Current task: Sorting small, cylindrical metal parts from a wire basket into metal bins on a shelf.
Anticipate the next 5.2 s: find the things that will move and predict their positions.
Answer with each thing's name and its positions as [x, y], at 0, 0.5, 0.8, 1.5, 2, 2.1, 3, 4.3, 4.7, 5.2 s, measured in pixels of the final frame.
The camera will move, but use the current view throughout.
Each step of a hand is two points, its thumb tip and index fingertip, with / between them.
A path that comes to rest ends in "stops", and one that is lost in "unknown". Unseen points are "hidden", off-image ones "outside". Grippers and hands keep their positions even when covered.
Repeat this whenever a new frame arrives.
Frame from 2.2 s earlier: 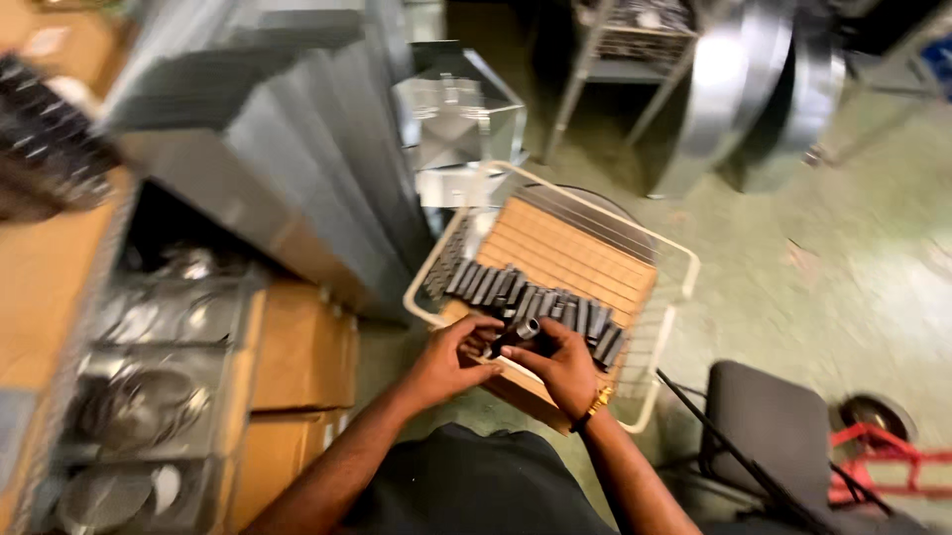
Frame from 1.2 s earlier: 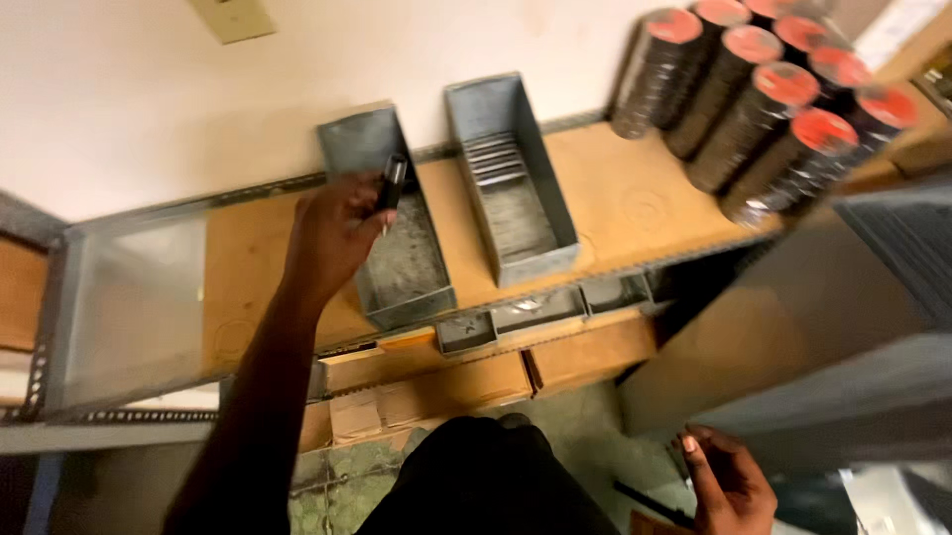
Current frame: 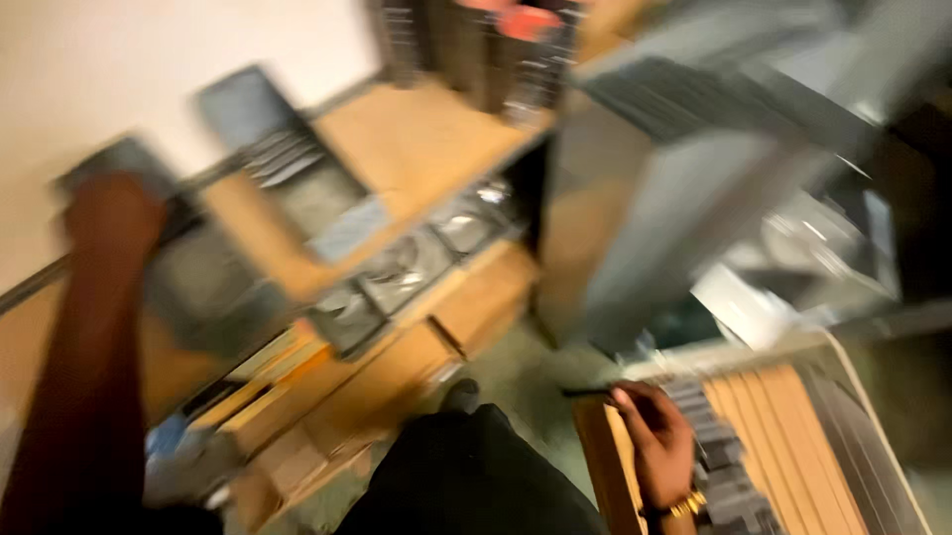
short black metal pipe nipple: hidden hidden hidden outside outside outside [319, 167] hidden hidden hidden
left hand: [156, 216]/[148, 222] [626, 444]/[614, 435] [698, 510]/[717, 488] outside outside outside [322, 170]/[308, 132] [311, 166]/[305, 150] [471, 393]/[495, 383] [647, 464]/[650, 442]
right hand: [621, 396]/[619, 387] outside outside outside outside outside [567, 456]/[577, 420] [566, 454]/[571, 440] [648, 507]/[643, 506] outside

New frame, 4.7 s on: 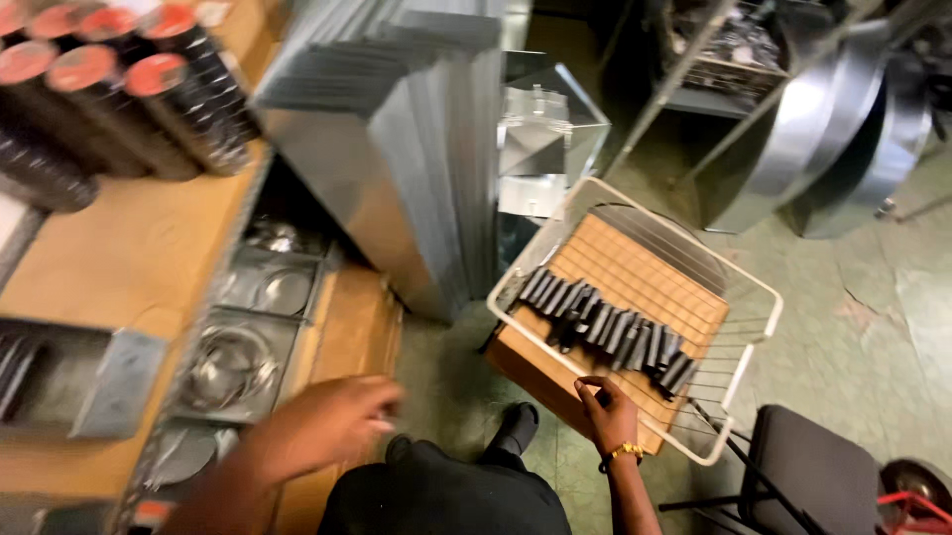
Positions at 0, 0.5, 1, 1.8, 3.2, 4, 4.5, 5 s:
short black metal pipe nipple: hidden [577, 334] [577, 334] [579, 322] [83, 355] hidden hidden hidden
left hand: [385, 420]/[399, 395] [560, 355]/[552, 337] [562, 348]/[549, 337] [589, 331]/[578, 319] [53, 384]/[56, 381] [17, 368]/[27, 363] [528, 268]/[503, 276] [570, 347]/[576, 322]
right hand: [577, 383]/[574, 385] [628, 373]/[642, 358] [625, 383]/[635, 326] [626, 366]/[675, 298] [367, 324]/[351, 264] [422, 326]/[418, 269] [553, 352]/[566, 310] [639, 407]/[649, 399]

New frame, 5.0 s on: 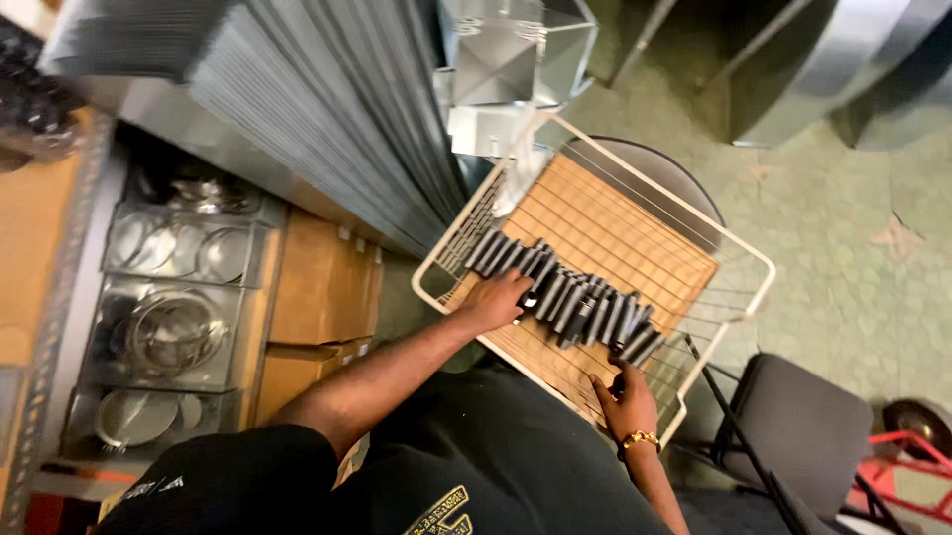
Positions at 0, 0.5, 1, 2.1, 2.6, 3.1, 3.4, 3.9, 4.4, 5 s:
short black metal pipe nipple: [527, 302] [523, 307] [517, 316] outside outside hidden hidden hidden hidden hidden
left hand: [522, 311]/[532, 282] [526, 307]/[529, 295] [494, 314]/[486, 304] outside outside outside [110, 340]/[92, 317] [494, 319]/[490, 318] [508, 323]/[493, 315] [508, 323]/[492, 317]
right hand: [593, 376]/[609, 364] [649, 376]/[605, 375] [512, 338]/[521, 305] [218, 368]/[181, 317] [300, 325]/[296, 289] [348, 336]/[344, 305] [439, 350]/[440, 327] [572, 380]/[585, 368] [619, 348]/[593, 368] [553, 344]/[562, 359]

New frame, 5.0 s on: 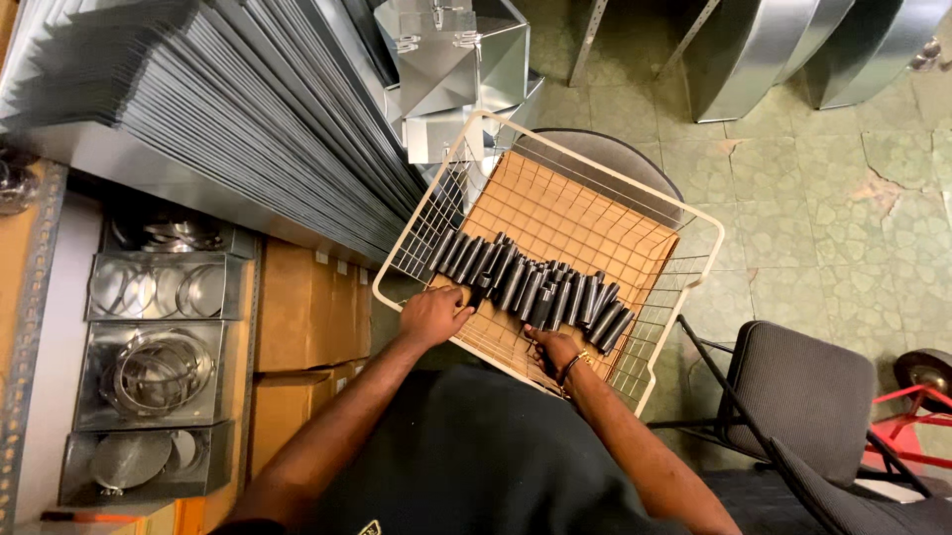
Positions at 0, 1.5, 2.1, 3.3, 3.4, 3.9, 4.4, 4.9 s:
short black metal pipe nipple: [538, 312] [248, 363] outside hidden hidden hidden hidden hidden
left hand: [471, 311]/[456, 309] [207, 397]/[194, 359] outside outside [60, 363]/outside [480, 304]/[483, 283] [475, 297]/[473, 294] [416, 353]/[404, 352]
right hand: [523, 328]/[535, 343] [287, 360]/[279, 334] [147, 417]/[128, 385] [346, 355]/[346, 334] [380, 353]/[379, 333] [525, 354]/[526, 337] [559, 361]/[557, 345] [438, 355]/[435, 320]

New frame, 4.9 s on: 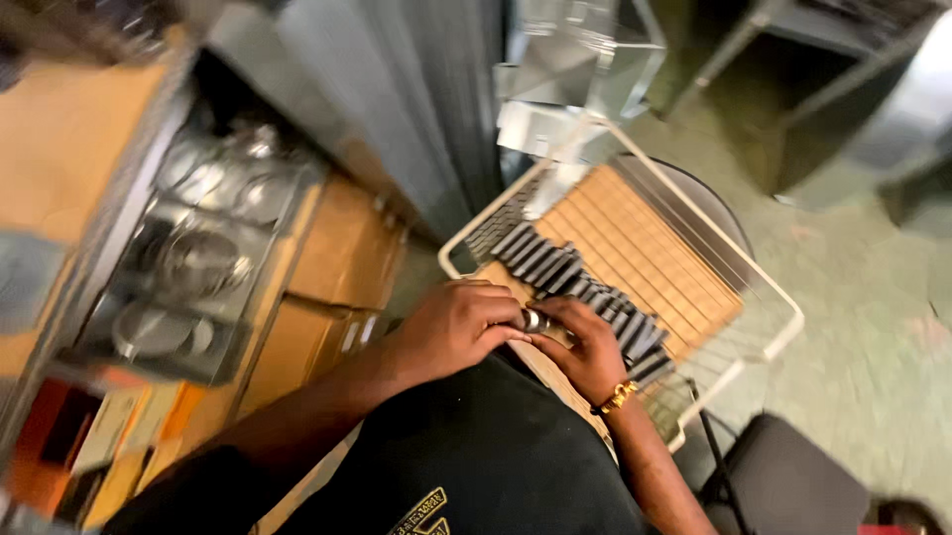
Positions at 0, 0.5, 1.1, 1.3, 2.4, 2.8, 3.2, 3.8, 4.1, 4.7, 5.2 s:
short black metal pipe nipple: [540, 322] [338, 323] outside [4, 239] hidden hidden hidden hidden hidden hidden hidden
short black metal pipe nipple: hidden hidden hidden hidden hidden hidden [662, 363] [644, 364] [653, 363] [543, 305] [272, 262]
left hand: [524, 332]/[512, 327] [329, 351]/[302, 311] outside outside [206, 178]/[165, 194] [508, 252]/[490, 245] [506, 290]/[500, 282] [507, 286]/[495, 283] [508, 285]/[494, 283] [528, 291]/[551, 261] [303, 280]/[300, 249]
right hand: [524, 339]/[532, 305] [362, 331]/[350, 303] [288, 293]/[276, 271] [309, 274]/[302, 248] [406, 288]/[407, 262] [553, 321]/[567, 298] [619, 377]/[635, 367] [654, 370]/[672, 345] [630, 380]/[697, 341] [531, 341]/[601, 287] [356, 323]/[326, 240]

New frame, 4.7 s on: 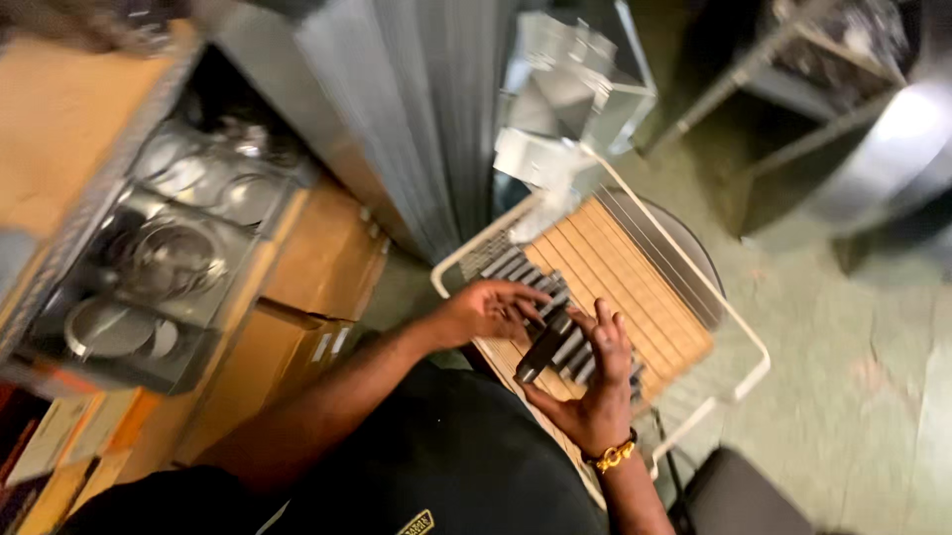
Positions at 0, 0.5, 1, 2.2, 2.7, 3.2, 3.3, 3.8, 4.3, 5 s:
short black metal pipe nipple: [544, 345] [279, 282] outside outside outside outside outside hidden hidden hidden
left hand: [527, 327]/[548, 298] [307, 301]/[305, 269] outside [2, 259]/[1, 261] outside [53, 190]/[8, 198] [152, 191]/[112, 196] [473, 302]/[468, 292] [490, 318]/[480, 314] [493, 326]/[478, 320]
right hand: [526, 376]/[603, 334] [354, 346]/[340, 266] [346, 189]/[343, 177] [448, 180]/[449, 186] [483, 218]/[479, 207] [489, 251]/[479, 240] [444, 319]/[487, 257] [529, 378]/[529, 340] [556, 411]/[564, 411] [639, 396]/[647, 372]

